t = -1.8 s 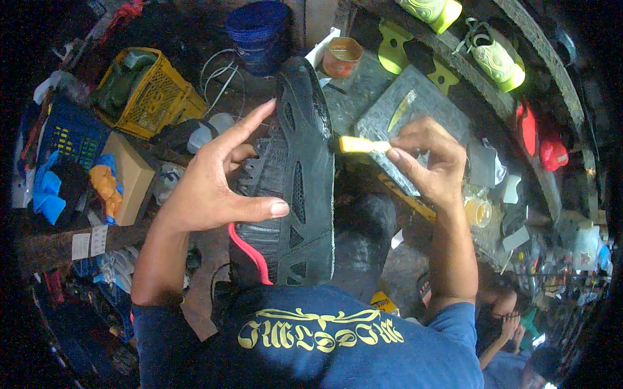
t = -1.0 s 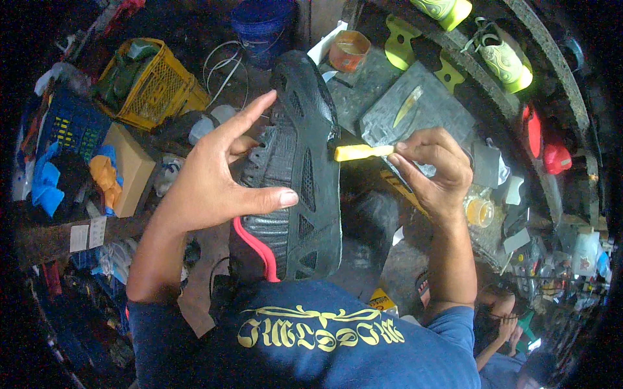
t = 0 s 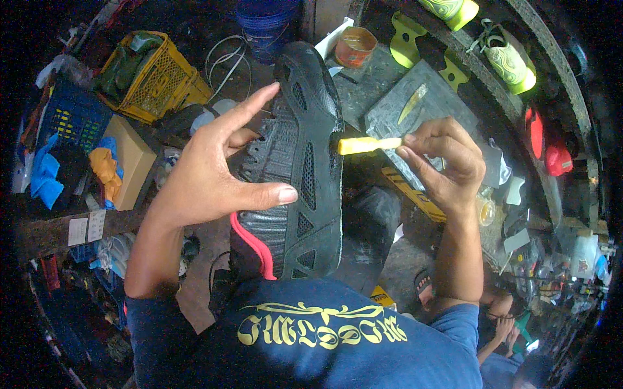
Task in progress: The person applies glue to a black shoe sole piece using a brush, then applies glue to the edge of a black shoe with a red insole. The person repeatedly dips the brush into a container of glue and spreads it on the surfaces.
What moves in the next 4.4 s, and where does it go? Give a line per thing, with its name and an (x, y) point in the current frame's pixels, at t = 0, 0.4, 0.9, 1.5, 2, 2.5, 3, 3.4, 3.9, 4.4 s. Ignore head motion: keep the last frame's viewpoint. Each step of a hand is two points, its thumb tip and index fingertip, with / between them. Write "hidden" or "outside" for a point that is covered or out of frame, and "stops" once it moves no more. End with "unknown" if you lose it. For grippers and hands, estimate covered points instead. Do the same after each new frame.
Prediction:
black shoe with red lining: (296, 170) (295, 171) (291, 170) (280, 119) (247, 94) (205, 118) (217, 114) (239, 111) (270, 133) (269, 141)
yellow glue brush: (375, 144) (368, 158) (363, 177) (357, 147) (353, 78) (364, 44) (373, 45) (373, 73) (357, 129) (354, 154)
left hand: (293, 196)/(277, 89) (291, 189)/(276, 91) (280, 178)/(269, 88) (250, 113)/(228, 63) (241, 146)/(234, 126) (182, 179)/(163, 139) (183, 141)/(177, 126) (194, 147)/(199, 118) (209, 192)/(218, 135) (214, 192)/(219, 135)
right hand: (401, 153)/(409, 142) (398, 160)/(406, 152) (394, 176)/(402, 171) (327, 174)/(320, 158) (336, 117)/(342, 103) (380, 43)/(383, 43) (392, 56)/(399, 54) (394, 97)/(394, 97) (382, 152)/(389, 145) (377, 173)/(388, 165)

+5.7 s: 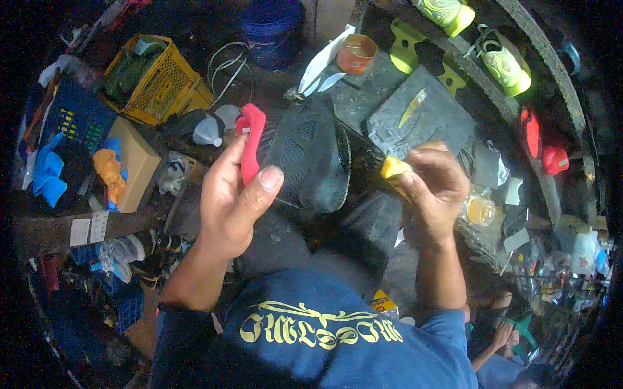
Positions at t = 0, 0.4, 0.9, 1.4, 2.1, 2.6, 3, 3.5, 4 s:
black shoe with red lining: (297, 156) (298, 157) (275, 148) (280, 155) (281, 144) (243, 128) (245, 120) (284, 127) (297, 159)
yellow glue brush: (394, 168) (364, 197) (370, 194) (374, 177) (404, 119) (370, 48) (377, 50) (388, 116) (390, 154)
left hand: (269, 166)/(263, 125) (276, 181)/(269, 131) (264, 200)/(240, 132) (260, 212)/(242, 143) (277, 203)/(261, 130) (216, 156)/(211, 129) (229, 144)/(216, 112) (265, 154)/(255, 121) (284, 200)/(265, 165)
right hand: (396, 178)/(407, 164) (369, 191)/(376, 182) (393, 200)/(398, 186) (395, 186)/(403, 176) (423, 143)/(427, 134) (383, 41)/(390, 42) (392, 58)/(401, 58) (410, 138)/(412, 133) (418, 171)/(425, 164)

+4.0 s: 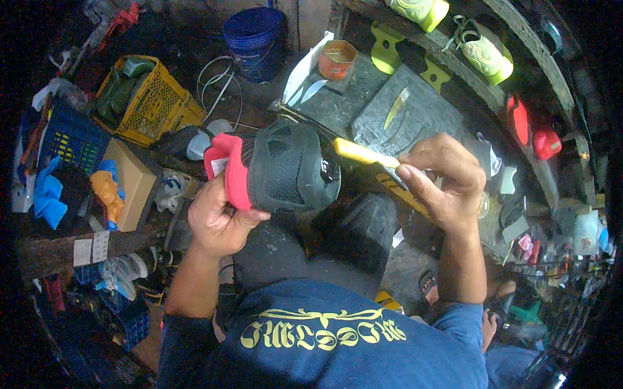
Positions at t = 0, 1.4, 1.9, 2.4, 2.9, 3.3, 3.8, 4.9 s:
black shoe with red lining: (280, 169) (285, 186) (255, 159) (275, 134) (334, 163) (343, 171) (329, 165) (283, 182)
yellow glue brush: (370, 156) (367, 185) (391, 172) (318, 107) (427, 128) (451, 148) (434, 132) (395, 113)
left hand: (271, 209)/(250, 177) (264, 204)/(258, 172) (227, 174)/(225, 139) (305, 175)/(309, 149) (235, 193)/(230, 186) (240, 243)/(238, 240) (261, 192)/(258, 187) (222, 187)/(208, 155)
right hand: (400, 170)/(406, 162) (393, 187)/(403, 178) (386, 192)/(397, 167) (324, 181)/(329, 125) (387, 178)/(393, 149) (405, 189)/(414, 159) (394, 178)/(400, 149) (355, 193)/(359, 149)

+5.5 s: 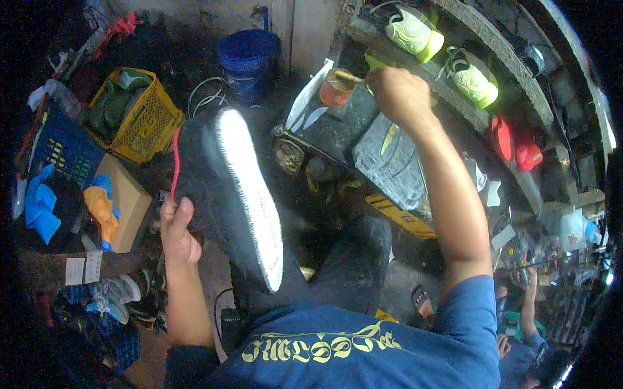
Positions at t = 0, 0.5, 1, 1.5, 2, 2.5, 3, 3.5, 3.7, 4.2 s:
black shoe with red lining: (226, 194) (219, 200) (248, 209) (273, 202) (285, 201) (288, 204) (284, 210) (283, 215) (285, 216) (280, 218)
yellow glue brush: (354, 78) (353, 77) (358, 86) (370, 159) (380, 167) (369, 185) (360, 205) (366, 189) (359, 199) (347, 215)
left hand: (187, 201)/(190, 180) (164, 175)/(186, 176) (199, 167)/(212, 169) (235, 171)/(235, 169) (245, 195)/(240, 175) (247, 199)/(241, 178) (246, 193)/(241, 178) (247, 191)/(242, 181) (247, 187)/(245, 182) (248, 176)/(248, 179)
right hand: (381, 87)/(378, 84) (377, 88)/(378, 82) (377, 96)/(380, 95) (393, 178)/(393, 174) (398, 190)/(402, 184) (390, 202)/(398, 195) (390, 211)/(397, 205) (391, 204)/(398, 196) (389, 212)/(393, 200) (377, 225)/(378, 215)

